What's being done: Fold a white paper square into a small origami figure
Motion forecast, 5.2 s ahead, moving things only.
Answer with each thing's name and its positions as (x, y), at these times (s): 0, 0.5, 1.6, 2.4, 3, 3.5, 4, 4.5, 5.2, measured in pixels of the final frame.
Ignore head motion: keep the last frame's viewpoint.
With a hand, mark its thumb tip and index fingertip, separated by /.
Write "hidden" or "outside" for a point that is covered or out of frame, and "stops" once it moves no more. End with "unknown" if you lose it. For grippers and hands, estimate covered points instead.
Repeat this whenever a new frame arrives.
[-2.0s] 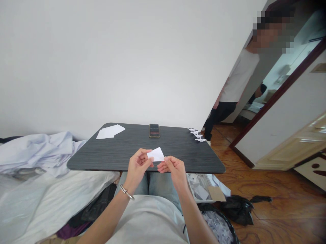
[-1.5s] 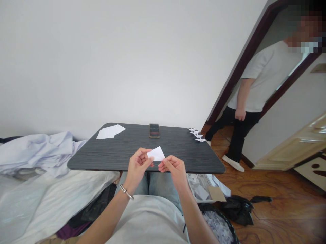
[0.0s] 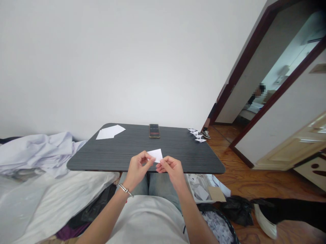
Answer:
left hand: (155, 159)/(152, 162) (155, 159)/(152, 163) (155, 159)/(152, 162) (157, 159)/(153, 150) (157, 160)/(153, 150) (156, 161)/(155, 164) (156, 160)/(154, 163) stops

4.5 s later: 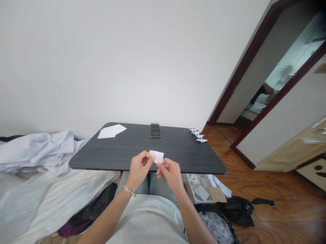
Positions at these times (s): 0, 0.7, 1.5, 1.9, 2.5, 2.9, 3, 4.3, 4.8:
left hand: (154, 159)/(154, 161) (156, 159)/(153, 161) (157, 159)/(152, 156) (157, 162)/(155, 162) (156, 163)/(153, 167) (157, 163)/(153, 168) (156, 164)/(153, 169) (156, 159)/(154, 165) (152, 157)/(151, 162)

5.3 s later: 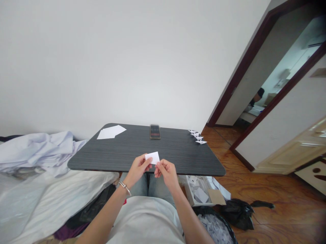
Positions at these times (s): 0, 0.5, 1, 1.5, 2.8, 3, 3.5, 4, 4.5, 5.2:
folded white paper: (153, 158) (158, 168) (152, 165) (156, 166) (161, 159) stops
left hand: (153, 158)/(152, 163) (158, 170)/(158, 172) (153, 159)/(150, 161) (156, 161)/(153, 158) (155, 163)/(153, 162) (154, 161)/(153, 158) (156, 160)/(155, 161) (157, 161)/(155, 160) (155, 158)/(156, 162) (157, 161)/(158, 160)
right hand: (157, 162)/(156, 168) (160, 160)/(161, 156) (159, 164)/(155, 166) (155, 171)/(154, 171) (162, 160)/(163, 165) stops

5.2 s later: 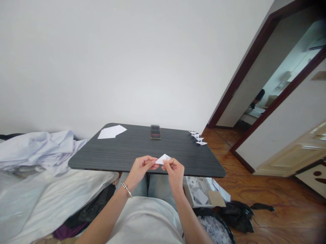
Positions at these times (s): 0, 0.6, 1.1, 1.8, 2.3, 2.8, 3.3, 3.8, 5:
left hand: (158, 162)/(159, 161) (158, 162)/(159, 160) (158, 163)/(158, 161) (157, 161)/(157, 162) (159, 163)/(155, 162) (156, 161)/(152, 158) (158, 161)/(157, 164) (158, 161)/(157, 165) (159, 161)/(156, 168)
right hand: (164, 160)/(165, 166) (164, 160)/(165, 165) (164, 159)/(164, 165) (164, 159)/(164, 165) (162, 160)/(164, 165) (165, 159)/(164, 160) (160, 163)/(160, 165) (160, 162)/(161, 162) (161, 162)/(165, 161)

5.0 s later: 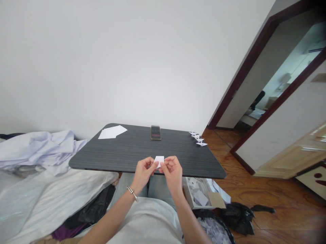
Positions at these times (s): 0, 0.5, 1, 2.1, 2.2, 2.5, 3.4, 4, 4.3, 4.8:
left hand: (159, 162)/(156, 168) (160, 162)/(156, 169) (157, 166)/(155, 173) (160, 169)/(158, 173) (159, 169)/(157, 173) (158, 169)/(156, 174) (158, 166)/(154, 173) (157, 168)/(154, 174) stops
right hand: (161, 162)/(166, 161) (161, 163)/(161, 169) (165, 162)/(164, 169) (162, 163)/(162, 170) (163, 163)/(163, 170) (164, 161)/(164, 169) (158, 167)/(159, 170) (162, 168)/(159, 172) (158, 169)/(157, 170) (160, 167)/(157, 171)

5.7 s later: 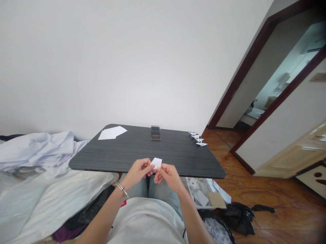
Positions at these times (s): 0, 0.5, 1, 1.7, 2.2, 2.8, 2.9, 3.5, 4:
folded white paper: (156, 163) (156, 163) (157, 168) (157, 167) (157, 170) stops
right hand: (157, 168)/(155, 173) (159, 167)/(156, 172) (160, 165)/(159, 169) stops

